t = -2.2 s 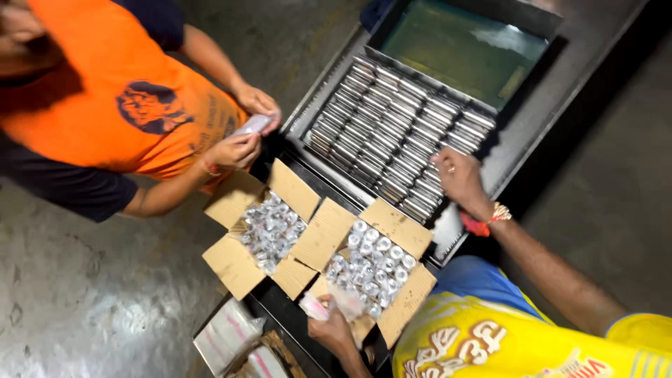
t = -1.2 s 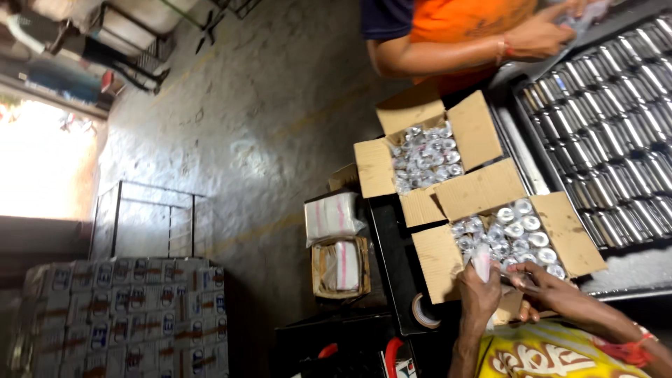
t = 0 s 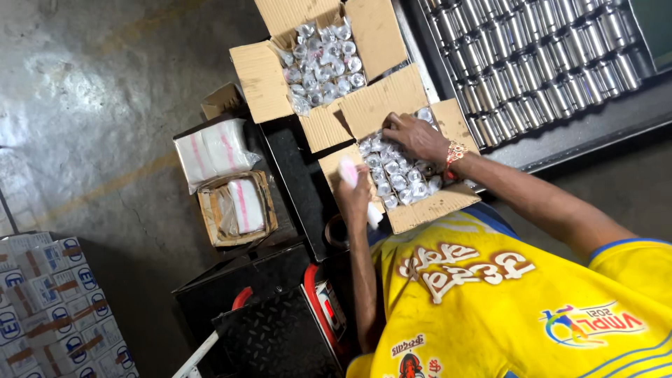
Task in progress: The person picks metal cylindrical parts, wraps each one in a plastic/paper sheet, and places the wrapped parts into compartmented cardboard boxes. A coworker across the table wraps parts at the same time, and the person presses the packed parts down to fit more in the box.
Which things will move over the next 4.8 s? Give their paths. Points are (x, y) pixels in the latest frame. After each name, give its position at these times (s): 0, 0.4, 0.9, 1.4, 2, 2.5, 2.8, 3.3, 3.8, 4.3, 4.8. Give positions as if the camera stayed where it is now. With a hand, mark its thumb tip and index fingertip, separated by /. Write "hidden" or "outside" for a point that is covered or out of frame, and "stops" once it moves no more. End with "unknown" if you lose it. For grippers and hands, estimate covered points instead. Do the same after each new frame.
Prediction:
open cardboard box of wrapped parts: (403, 160) (403, 160) (403, 160) (403, 160) (403, 160) (403, 160) (403, 160) (412, 154) (419, 202) stops
small bundle of pink-striped plastic bags: (356, 188) (367, 220) (357, 278) (370, 280) (349, 296) stops
left hand: (363, 169)/(361, 171) (359, 208)/(366, 200) (357, 267)/(361, 251) (348, 272)/(354, 261) (347, 301)/(354, 289) (372, 287)/(374, 279) (371, 222)/(385, 218) (395, 191)/(401, 191) (405, 221)/(401, 216) (400, 203)/(387, 191) (410, 225)/(386, 195)
right hand: (393, 135)/(385, 127) (401, 147)/(398, 140) (370, 284)/(357, 267) (361, 288)/(363, 279) (345, 300)/(349, 289) (363, 275)/(366, 269) (466, 183)/(455, 202) (459, 191)/(454, 190) (467, 245)/(465, 261) (459, 235)/(459, 250) (456, 228)/(451, 231)

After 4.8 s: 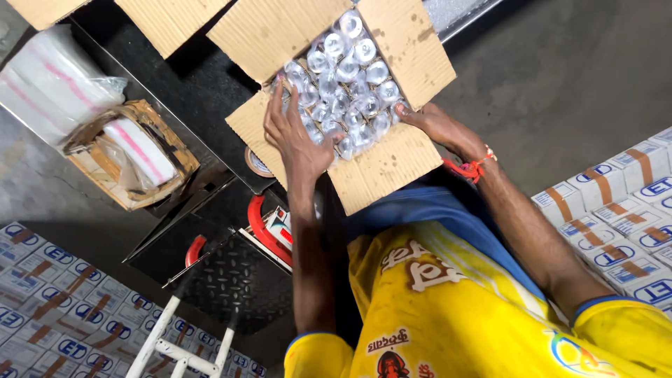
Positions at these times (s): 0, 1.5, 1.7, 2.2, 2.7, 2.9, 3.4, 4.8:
open cardboard box of wrapped parts: (341, 89) (335, 95) (329, 88) (334, 88) (339, 90) (334, 90) (321, 93) (329, 91)
left hand: (338, 124)/(294, 92) (348, 122)/(310, 72) (356, 122)/(316, 84) (330, 115)/(297, 89) (281, 74)/(236, 50) (301, 82)/(238, 72) (303, 74)/(239, 79) (380, 156)/(355, 126)
right hand: (398, 110)/(396, 112) (341, 117)/(341, 64) (349, 132)/(347, 80) (382, 170)/(378, 131) (412, 117)/(417, 104) (417, 105)/(417, 101) (359, 84)/(361, 35) (373, 138)/(363, 99)

